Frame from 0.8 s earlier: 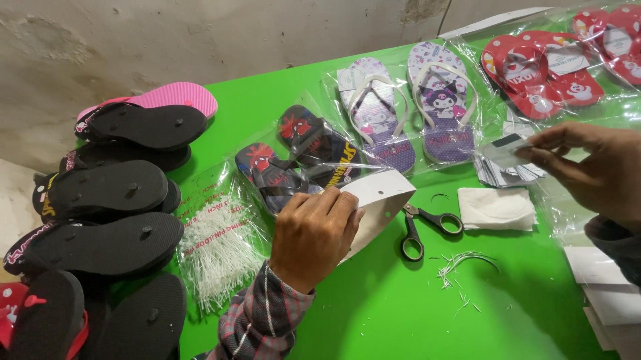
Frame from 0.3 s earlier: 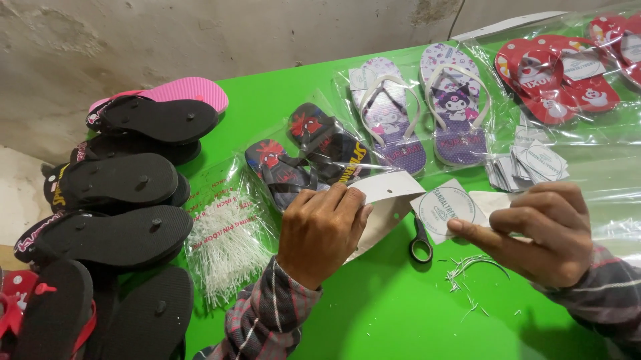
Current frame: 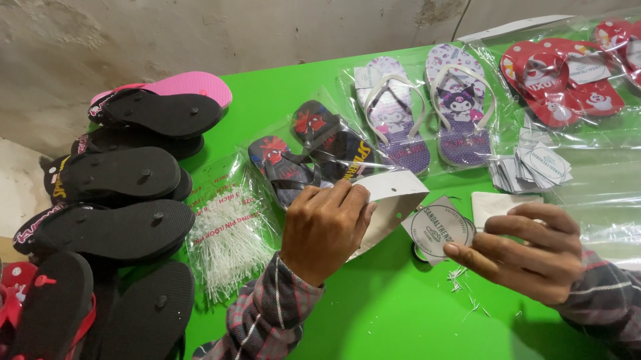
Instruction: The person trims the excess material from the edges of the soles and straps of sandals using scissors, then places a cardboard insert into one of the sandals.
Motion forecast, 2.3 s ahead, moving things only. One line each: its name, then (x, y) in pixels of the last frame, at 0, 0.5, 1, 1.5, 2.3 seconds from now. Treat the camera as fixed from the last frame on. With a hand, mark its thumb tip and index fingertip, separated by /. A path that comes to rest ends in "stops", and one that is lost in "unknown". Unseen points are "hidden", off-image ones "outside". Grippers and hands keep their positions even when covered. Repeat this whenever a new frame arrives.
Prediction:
clear plastic bag with black Spider-Man sandals: (329, 167) (335, 177) (341, 184) stops
small white label card with round logo: (439, 230) (366, 197) (317, 175) (313, 171) (313, 171)
left hand: (371, 199)/(359, 203) (389, 209)/(379, 219) (417, 224)/(407, 243) (413, 227)/(397, 229) (410, 244)/(399, 194)
right hand: (456, 246)/(448, 243) (378, 226)/(391, 233) (343, 235)/(331, 195) (387, 235)/(384, 239) (432, 199)/(427, 196)

